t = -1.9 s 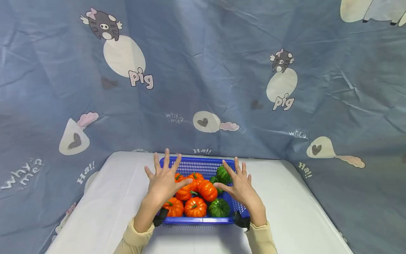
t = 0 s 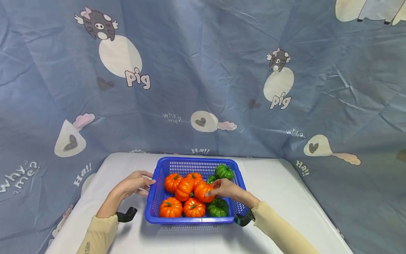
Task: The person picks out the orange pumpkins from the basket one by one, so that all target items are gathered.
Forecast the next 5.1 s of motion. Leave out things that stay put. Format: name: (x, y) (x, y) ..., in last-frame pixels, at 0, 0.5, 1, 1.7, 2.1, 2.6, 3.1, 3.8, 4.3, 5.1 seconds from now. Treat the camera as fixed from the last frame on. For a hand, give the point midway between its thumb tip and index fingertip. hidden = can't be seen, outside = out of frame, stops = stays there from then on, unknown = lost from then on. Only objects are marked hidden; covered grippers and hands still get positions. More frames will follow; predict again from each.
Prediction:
orange pumpkin: (204, 191) (202, 190) (220, 179) (256, 164) (258, 173) (258, 179) stops
right hand: (204, 192) (203, 189) (220, 178) (256, 165) (257, 174) (258, 181) (259, 181) (254, 166) (227, 170) (192, 175)

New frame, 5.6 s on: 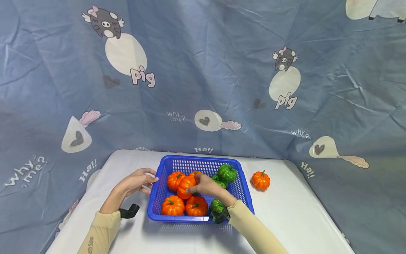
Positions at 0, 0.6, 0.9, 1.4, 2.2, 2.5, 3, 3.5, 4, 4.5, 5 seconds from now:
orange pumpkin: (186, 187) (186, 187) (188, 187) (193, 186) (199, 189) (213, 184) (255, 174) (277, 176) (279, 186) stops
right hand: (186, 183) (182, 189) (185, 187) (189, 185) (196, 187) (209, 183) (251, 173) (273, 175) (278, 185) (278, 183) (265, 169)

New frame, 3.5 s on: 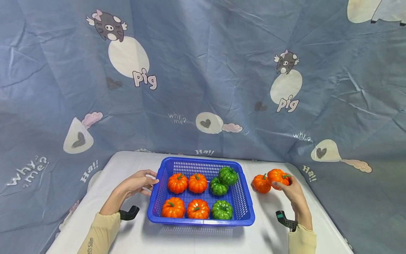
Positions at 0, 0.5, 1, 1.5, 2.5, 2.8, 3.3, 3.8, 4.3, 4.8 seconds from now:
orange pumpkin: (278, 179) (281, 189) stops
orange pumpkin: (198, 210) (198, 210) (198, 210) (198, 210) (198, 210) (198, 210) (198, 210) (196, 208) (202, 197) (227, 185)
right hand: (274, 178) (279, 188) (279, 187) (266, 172) (211, 180) (200, 193) (195, 206) (193, 207) (200, 193) (225, 184)

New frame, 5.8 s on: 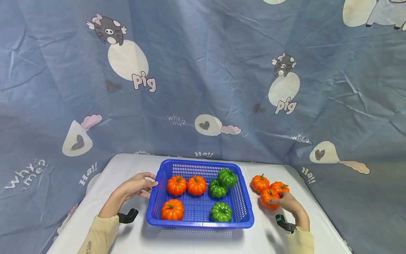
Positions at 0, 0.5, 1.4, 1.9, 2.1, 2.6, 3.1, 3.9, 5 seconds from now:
orange pumpkin: (197, 186) (197, 186) (197, 186) (197, 186) (197, 186) (197, 186) (195, 186) (202, 181) (283, 189)
right hand: (269, 197) (266, 197) (238, 174) (207, 173) (200, 175) (194, 181) (193, 187) (200, 179) (281, 188)

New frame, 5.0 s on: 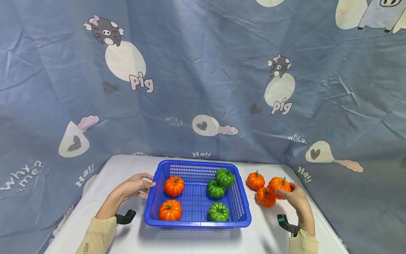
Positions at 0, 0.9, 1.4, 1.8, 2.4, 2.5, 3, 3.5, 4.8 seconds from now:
orange pumpkin: (279, 188) (287, 201) stops
orange pumpkin: (170, 210) (170, 210) (170, 210) (170, 210) (170, 210) (170, 210) (170, 210) (169, 211) (261, 187)
right hand: (278, 187) (288, 201) (282, 191) (246, 179) (198, 183) (191, 187) (172, 201) (168, 209) (260, 186)

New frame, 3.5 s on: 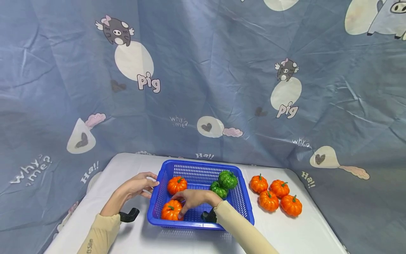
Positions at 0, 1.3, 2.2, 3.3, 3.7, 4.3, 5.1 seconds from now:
orange pumpkin: (172, 210) (265, 190) (289, 212) (285, 213) stops
right hand: (171, 209) (263, 189) (288, 211) (270, 193) (241, 185) (200, 180) (176, 186)

